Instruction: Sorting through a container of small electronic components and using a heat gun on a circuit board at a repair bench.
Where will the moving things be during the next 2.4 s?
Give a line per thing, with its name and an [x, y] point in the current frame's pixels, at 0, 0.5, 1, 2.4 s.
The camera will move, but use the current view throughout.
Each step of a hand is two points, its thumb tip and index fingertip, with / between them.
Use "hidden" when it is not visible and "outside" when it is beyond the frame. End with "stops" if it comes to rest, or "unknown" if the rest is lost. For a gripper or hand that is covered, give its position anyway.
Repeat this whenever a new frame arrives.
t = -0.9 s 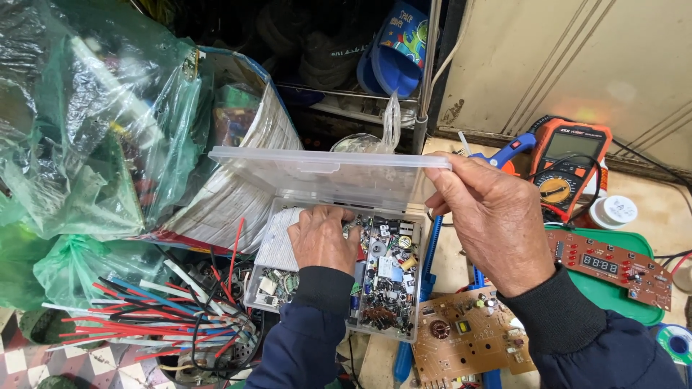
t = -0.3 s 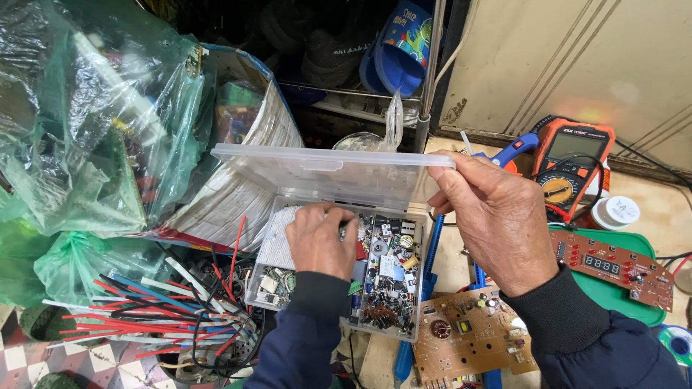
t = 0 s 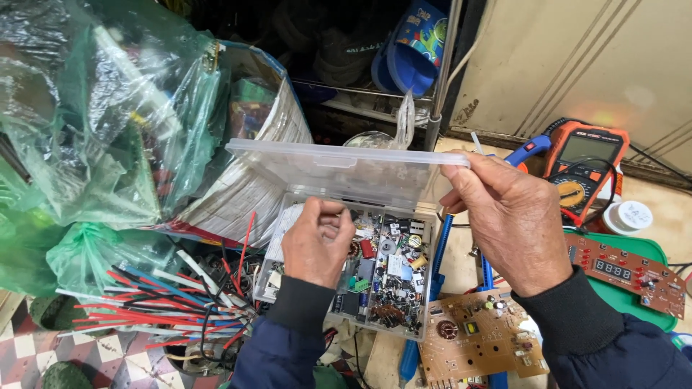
left hand: [347, 215]/[342, 215] [340, 211]/[336, 206] [364, 221]/[364, 216] [356, 226]/[358, 224]

